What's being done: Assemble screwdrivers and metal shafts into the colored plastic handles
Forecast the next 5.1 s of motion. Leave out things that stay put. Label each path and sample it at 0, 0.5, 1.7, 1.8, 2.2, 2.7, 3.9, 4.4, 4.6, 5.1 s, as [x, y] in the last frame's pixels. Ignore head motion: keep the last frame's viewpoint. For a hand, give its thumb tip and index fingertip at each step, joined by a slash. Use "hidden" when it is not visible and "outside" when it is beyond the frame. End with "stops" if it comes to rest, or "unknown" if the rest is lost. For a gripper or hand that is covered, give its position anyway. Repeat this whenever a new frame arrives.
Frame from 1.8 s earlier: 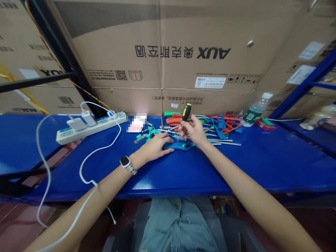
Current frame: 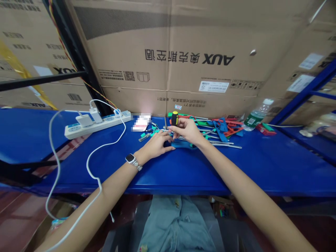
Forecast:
left hand: [176, 149]/[173, 144] [176, 143]/[173, 137] [180, 119]/[179, 119] [182, 119]/[174, 119] [177, 116]/[182, 113] [182, 117]/[177, 117] [183, 118]/[176, 118] [180, 119]/[177, 119] [182, 119]/[174, 117] [184, 120]/[173, 120]

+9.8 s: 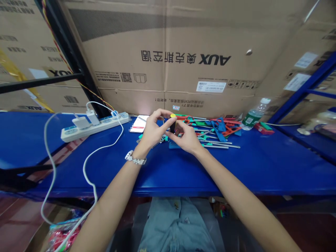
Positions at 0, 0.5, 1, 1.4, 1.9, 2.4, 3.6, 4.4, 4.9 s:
black and yellow screwdriver: [173, 125] [172, 125] [174, 124] [177, 125] [187, 124] [186, 124] [174, 123] stops
left hand: [175, 118]/[173, 117] [176, 118]/[172, 119] [176, 120]/[171, 117] [168, 135]/[165, 138] [174, 142]/[169, 142] [171, 142]/[170, 144] [172, 148]/[172, 143] [172, 149]/[173, 142] [173, 144]/[174, 139]
right hand: [166, 133]/[170, 130] [167, 133]/[170, 130] [167, 133]/[171, 131] [172, 129]/[171, 129] [183, 122]/[183, 127] [181, 124]/[181, 128] [168, 129]/[170, 129] [167, 130]/[169, 130] [169, 128]/[170, 127]

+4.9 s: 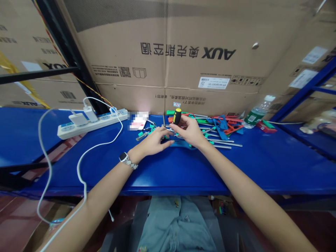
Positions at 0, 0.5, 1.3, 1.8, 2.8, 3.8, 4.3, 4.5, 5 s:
left hand: [173, 142]/[174, 137] [172, 134]/[171, 136] [173, 136]/[173, 137] [177, 135]/[168, 137] [173, 136]/[171, 134] [172, 147]/[173, 141] stops
right hand: [170, 125]/[171, 124] [166, 131]/[170, 125] [168, 132]/[173, 132] [173, 138]/[174, 134] [171, 127]/[176, 130] [169, 130]/[170, 130] [169, 133]/[171, 134] stops

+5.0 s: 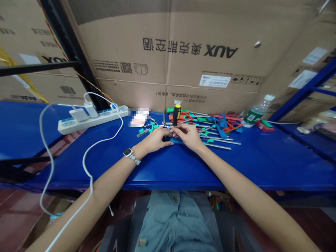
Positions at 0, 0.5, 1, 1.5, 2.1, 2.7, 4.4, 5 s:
black and yellow screwdriver: [176, 120] [177, 119] [185, 116] [187, 117] [193, 113] [197, 121] [184, 141] [184, 141]
blue lighter with long metal shaft: [181, 141] [181, 141] [182, 142] [182, 142] [182, 142] [183, 135] [181, 127] [184, 139]
left hand: [173, 144]/[174, 139] [174, 144]/[174, 139] [175, 141]/[171, 138] [173, 134]/[168, 138] [173, 131]/[172, 131] [183, 138]/[179, 133] [179, 133]/[171, 133] [178, 121]/[176, 126]
right hand: [170, 128]/[172, 131] [170, 129]/[173, 131] [178, 122]/[179, 127] [178, 121]/[179, 127] [184, 117]/[185, 123] [189, 132]/[194, 137] [181, 110]/[177, 119] [173, 123]/[174, 129]

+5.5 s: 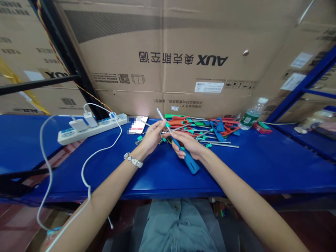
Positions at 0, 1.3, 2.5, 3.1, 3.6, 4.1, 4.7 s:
blue lighter with long metal shaft: [180, 147] [188, 144] [177, 130] [178, 128] [179, 128] [177, 130] [174, 132]
left hand: [169, 120]/[167, 127] [169, 144]/[174, 140] [179, 141]/[179, 135] [175, 137]/[177, 127] [174, 135]/[176, 129] [173, 136]/[167, 138] [170, 129]/[164, 129]
right hand: [170, 133]/[166, 137] [179, 127]/[179, 130] [179, 128]/[172, 126] [177, 131]/[172, 125] [175, 132]/[175, 126] stops

